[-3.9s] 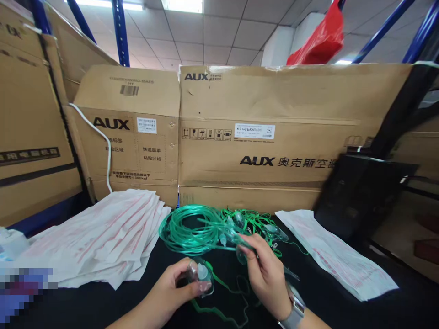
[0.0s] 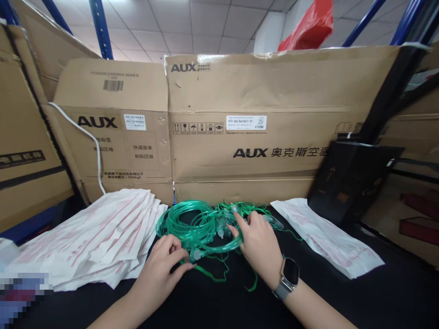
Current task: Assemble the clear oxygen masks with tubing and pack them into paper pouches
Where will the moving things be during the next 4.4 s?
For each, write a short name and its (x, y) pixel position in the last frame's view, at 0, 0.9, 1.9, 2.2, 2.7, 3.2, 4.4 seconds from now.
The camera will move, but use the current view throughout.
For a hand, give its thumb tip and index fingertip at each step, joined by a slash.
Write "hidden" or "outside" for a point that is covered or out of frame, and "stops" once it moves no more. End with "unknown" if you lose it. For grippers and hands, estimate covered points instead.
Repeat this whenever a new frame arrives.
clear oxygen mask with green strap: (187, 256) (164, 229) (164, 233) (153, 230) (145, 225) (153, 227) (152, 233)
coil of green tubing: (206, 233) (202, 252) (200, 257) (193, 252) (184, 254) (184, 270) (189, 264)
left hand: (190, 259)/(189, 261) (174, 236)/(164, 219) (178, 240)/(184, 232) (170, 235)/(171, 230) (165, 232)/(161, 233) (167, 235)/(167, 231) (172, 234)/(175, 235)
right hand: (232, 226)/(235, 216) (222, 236)/(213, 228) (209, 255)/(216, 220) (206, 259)/(210, 233) (212, 253)/(207, 236) (194, 290)/(187, 271) (195, 289)/(195, 243)

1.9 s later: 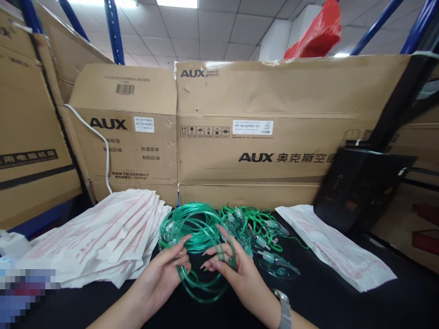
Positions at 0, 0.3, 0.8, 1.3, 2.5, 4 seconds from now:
clear oxygen mask with green strap: (169, 235) (159, 232) (152, 226) (159, 228) (158, 234) (164, 235)
coil of green tubing: (204, 260) (197, 256) (189, 257) (189, 273) (194, 268) (207, 253)
left hand: (182, 243)/(189, 235) (175, 237)/(176, 232) (171, 234)/(167, 234) (173, 237)/(173, 233) (178, 236)/(180, 238) (187, 245)/(186, 235)
right hand: (214, 259)/(221, 224) (211, 263)/(214, 237) (217, 257)/(212, 240) (199, 294)/(191, 275) (200, 293)/(200, 246) (218, 260)/(216, 281)

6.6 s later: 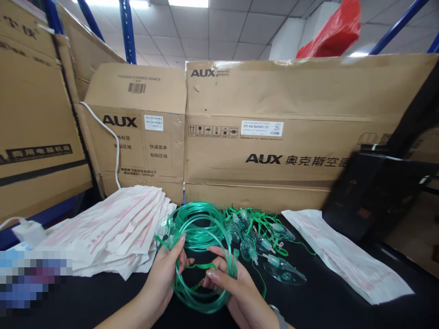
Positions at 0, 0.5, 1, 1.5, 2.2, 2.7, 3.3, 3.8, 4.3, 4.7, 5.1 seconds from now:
clear oxygen mask with green strap: (167, 228) (166, 231) (165, 230) (170, 227) (236, 225) (235, 224) (232, 224) (229, 226) (224, 219) stops
coil of green tubing: (204, 261) (202, 257) (210, 246) (212, 250) (236, 225) (242, 222) (262, 210) (256, 213) stops
white paper pouch with pink print: hidden hidden hidden hidden (123, 215) (120, 217) (161, 209) (162, 210) (172, 220) (179, 220) (173, 215)
left hand: (187, 235)/(183, 260) (181, 232)/(177, 257) (190, 239)/(190, 238) (195, 242)/(195, 236) (135, 214)/(120, 201) (128, 220)/(132, 209) (146, 225)/(162, 215) (163, 229)/(180, 214) (194, 255)/(199, 244) (186, 249)/(209, 245) (206, 264)/(201, 252)
right hand: (213, 272)/(209, 249) (193, 316)/(185, 278) (215, 256)/(200, 269) (216, 274)/(199, 251) (237, 250)/(225, 234) (242, 244)/(231, 229) (255, 230)/(249, 213) (251, 234)/(245, 216) stops

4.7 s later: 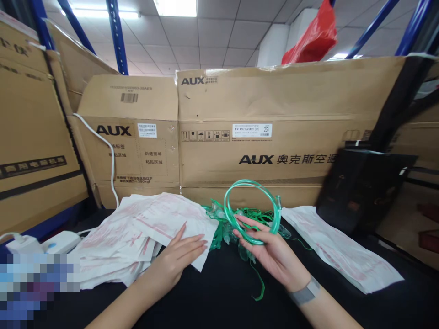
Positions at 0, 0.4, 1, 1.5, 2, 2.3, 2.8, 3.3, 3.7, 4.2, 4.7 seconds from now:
clear oxygen mask with green strap: (221, 219) (219, 219) (216, 220) (213, 221) (191, 234) (182, 235) (179, 236) (182, 245) (184, 246) (188, 236) (182, 239)
coil of green tubing: (252, 212) (250, 213) (247, 216) (244, 218) (235, 228) (223, 237) (219, 240) (215, 251) (219, 249) (228, 238) (218, 248)
white paper pouch with pink print: (176, 224) (170, 220) (167, 220) (166, 218) (168, 219) (168, 215) (167, 213) (172, 210) (171, 208) (170, 210) (161, 207)
left hand: (184, 253)/(207, 247) (205, 266)/(199, 255) (188, 247)/(187, 229) (175, 240)/(177, 216) (175, 238)/(173, 215) (167, 234)/(160, 209) (166, 231)/(159, 209) (170, 236)/(170, 212) (173, 237)/(174, 215) (168, 231)/(165, 211) (167, 236)/(171, 214)
right hand: (247, 232)/(240, 216) (246, 233)/(239, 218) (244, 236)/(236, 220) (241, 240)/(231, 224) (233, 260)/(219, 245) (227, 268)/(212, 254) (222, 268)/(208, 258) (230, 284)/(212, 280) (235, 274)/(219, 270) (237, 260)/(225, 249) (219, 273)/(206, 262)

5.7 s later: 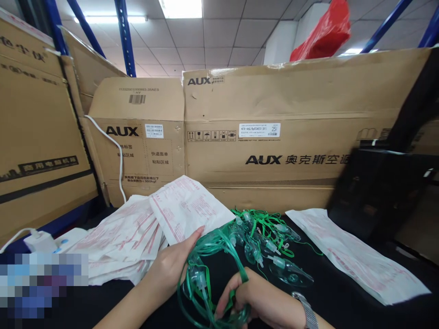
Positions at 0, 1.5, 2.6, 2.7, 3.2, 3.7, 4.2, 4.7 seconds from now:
clear oxygen mask with green strap: (196, 277) (203, 243) (202, 238) (202, 239) (207, 243) (203, 254) (205, 253) (207, 255)
coil of green tubing: (213, 279) (232, 239) (234, 240) (231, 244) (230, 249) (220, 265) (222, 260) (221, 261)
white paper pouch with pink print: (191, 212) (192, 204) (176, 216) (173, 217) (178, 219) (183, 220) stops
left hand: (188, 254)/(199, 231) (191, 245)/(194, 224) (190, 241)/(195, 228) (190, 242)/(195, 229) (193, 249)/(201, 235) (191, 253)/(201, 231) (195, 253)/(206, 233) (197, 252)/(204, 231)
right hand: (241, 307)/(219, 318) (244, 262)/(243, 256) (241, 266)/(241, 263) (238, 269)/(238, 266) (235, 269)/(223, 255) (232, 288)/(215, 284) (229, 248)/(235, 231) (244, 244)/(247, 222)

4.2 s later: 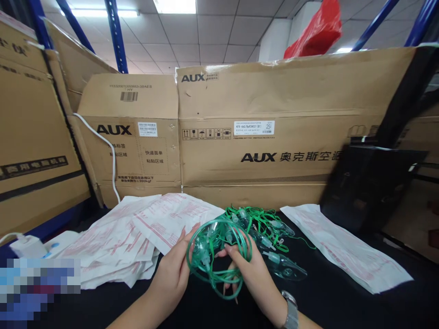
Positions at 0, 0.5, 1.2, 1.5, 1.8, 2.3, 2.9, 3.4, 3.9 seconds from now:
clear oxygen mask with green strap: (202, 251) (203, 253) (197, 253) (206, 260) (209, 272) (206, 265) (211, 268) (211, 256) (210, 254)
coil of green tubing: (218, 258) (217, 259) (213, 262) (219, 266) (222, 284) (219, 273) (225, 273) (224, 258) (222, 258)
white paper pouch with pink print: (177, 220) (179, 222) (177, 221) (177, 221) (187, 227) (185, 228) (191, 226) (183, 229) (180, 225)
left hand: (191, 252)/(201, 231) (193, 251)/(200, 230) (185, 239)/(189, 243) (195, 260)/(209, 250) (201, 272)/(218, 263) (198, 256)/(206, 237) (201, 267)/(219, 248) (201, 261)/(212, 239) (200, 257)/(209, 235)
right hand: (225, 245)/(231, 229) (239, 241)/(242, 219) (234, 244)/(228, 227) (234, 237)/(233, 228) (224, 245)/(224, 260) (221, 249)/(220, 256) (225, 245)/(228, 265) (231, 235)/(224, 245) (222, 259)/(217, 260)

